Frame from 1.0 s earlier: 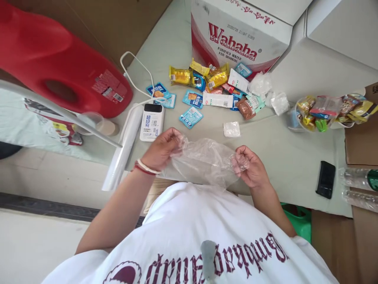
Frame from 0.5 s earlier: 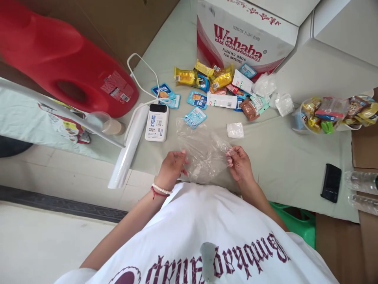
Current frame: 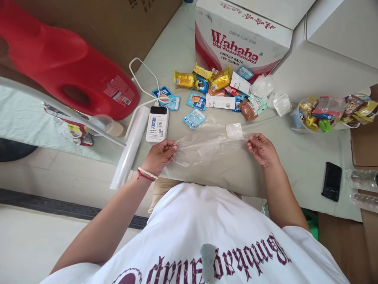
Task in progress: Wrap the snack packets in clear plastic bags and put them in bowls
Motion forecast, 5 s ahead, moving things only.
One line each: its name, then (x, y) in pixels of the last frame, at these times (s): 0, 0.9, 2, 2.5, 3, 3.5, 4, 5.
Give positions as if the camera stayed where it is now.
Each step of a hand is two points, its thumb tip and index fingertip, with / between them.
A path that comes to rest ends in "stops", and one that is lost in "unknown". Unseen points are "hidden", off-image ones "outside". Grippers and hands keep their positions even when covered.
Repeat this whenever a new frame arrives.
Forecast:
clear plastic wrapping sheet: (208, 146) (200, 149) (223, 144) (208, 144) (199, 146) stops
folded clear plastic bag: (234, 131) (234, 131) (263, 129) stops
blue and orange snack packets: (197, 101) (197, 101) (197, 101) (197, 101) (197, 101) (200, 101) (190, 115) (196, 115)
left hand: (180, 148)/(176, 147) (174, 151)/(170, 149) (208, 161)/(212, 149) (195, 157)/(197, 143) (196, 158)/(198, 143) unknown
right hand: (249, 137)/(253, 137) (237, 152)/(240, 148) (260, 132)/(259, 123) (235, 130)/(231, 128) (226, 111)/(227, 109) (203, 110)/(206, 99) (195, 124)/(190, 110) (198, 125)/(202, 112)

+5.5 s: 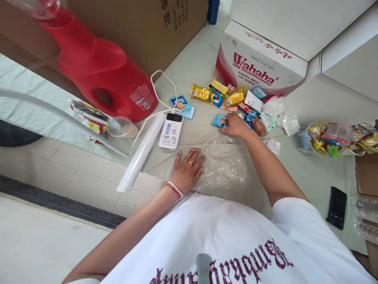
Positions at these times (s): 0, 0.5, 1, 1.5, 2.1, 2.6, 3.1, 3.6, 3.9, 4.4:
blue and orange snack packets: (220, 121) (198, 112) (175, 102) (202, 113) (193, 113) (217, 159) (212, 158) (220, 160) stops
left hand: (201, 169)/(205, 157) (202, 168)/(205, 157) (202, 169)/(205, 158) (202, 169)/(205, 158) (202, 168)/(204, 157) (203, 168)/(205, 155) (195, 168)/(199, 156) (187, 170)/(198, 165) (181, 179)/(196, 168) (193, 169)/(201, 163)

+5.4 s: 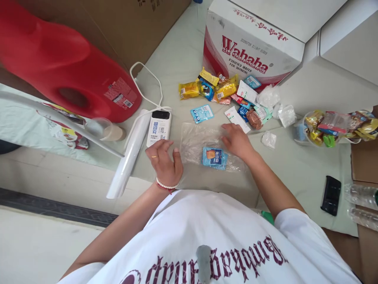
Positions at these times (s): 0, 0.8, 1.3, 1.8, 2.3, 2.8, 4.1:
clear plastic wrapping sheet: (210, 148) (209, 155) (209, 158) (215, 159) (217, 161) (219, 158) (319, 131)
blue and orange snack packets: (214, 158) (212, 160) (211, 158) (215, 158) (216, 159) (217, 157) (317, 131)
left hand: (176, 152)/(174, 142) (202, 155)/(207, 153) (189, 147)/(185, 143) (211, 161)/(218, 157) (212, 160)/(216, 157) (218, 178)/(217, 161) (189, 169)/(193, 169)
right hand: (223, 137)/(222, 128) (215, 154)/(211, 153) (216, 168)/(202, 164) (223, 170)/(217, 164) (223, 157)/(222, 157) (217, 164)/(217, 155) (326, 132)/(325, 122)

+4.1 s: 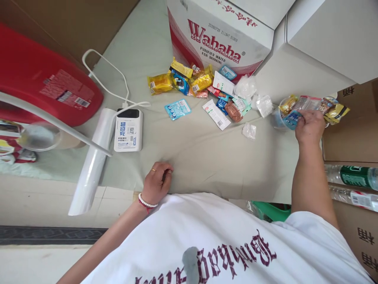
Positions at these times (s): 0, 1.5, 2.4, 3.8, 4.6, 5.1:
folded clear plastic bag: (249, 131) (172, 174) (169, 178) (166, 173) (163, 175) (171, 170)
white and blue paper cup: hidden (133, 9) (124, 15) (288, 87) (269, 104) (306, 152)
left hand: (168, 171)/(172, 170) (166, 168)/(171, 164) (157, 178)/(163, 171) (158, 174)/(161, 169) (156, 176)/(157, 170) (166, 169)/(165, 163)
right hand: (299, 119)/(298, 110) (179, 142)/(178, 145) (139, 53)/(136, 33) (278, 106)/(293, 95) (282, 112)/(282, 112) (305, 158)/(305, 158)

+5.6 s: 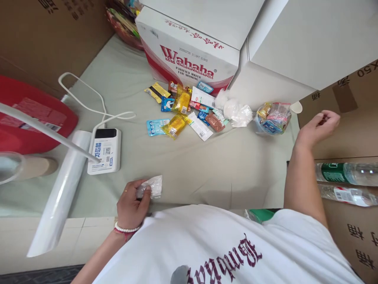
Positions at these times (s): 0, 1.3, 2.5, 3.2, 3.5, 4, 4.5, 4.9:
folded clear plastic bag: (152, 187) (152, 188) (171, 172) (175, 193) (176, 182) (179, 161) (191, 157) (199, 166)
plastic bowl of wrapped snacks: (273, 118) (297, 118) (294, 121) stops
left hand: (148, 186)/(147, 182) (147, 188)/(145, 183) (163, 174)/(165, 179) (149, 186)/(154, 188) (155, 181)/(162, 180) (174, 167)/(169, 171) (173, 174)/(163, 155) (169, 145)/(174, 152)
right hand: (312, 111)/(307, 105) (288, 132)/(289, 132) (180, 170)/(183, 171) (192, 183)/(197, 180) (194, 175)/(198, 174) (180, 165)/(184, 161) (205, 160)/(205, 160) (202, 175)/(203, 177)

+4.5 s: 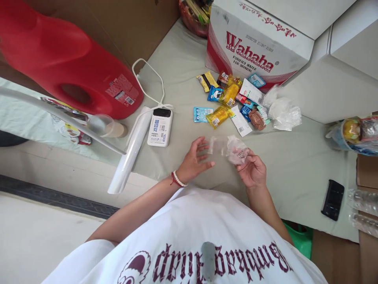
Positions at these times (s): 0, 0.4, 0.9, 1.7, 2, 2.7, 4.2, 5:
folded clear plastic bag: (232, 149) (237, 160) (233, 158) (223, 166) (223, 169) (215, 160) (232, 148) (234, 145)
left hand: (215, 161)/(206, 142) (218, 133)/(217, 141) (227, 157)/(219, 154) (221, 163)/(216, 149) (215, 143)/(213, 145) (198, 136)/(195, 137) (217, 164)/(219, 165) (221, 165)/(221, 166)
right hand: (246, 156)/(244, 156) (239, 170)/(240, 171) (242, 171)/(242, 175) (232, 160)/(233, 163) (238, 164)/(237, 167) (236, 140)/(237, 146) (230, 169)/(230, 171) (232, 167)/(232, 169)

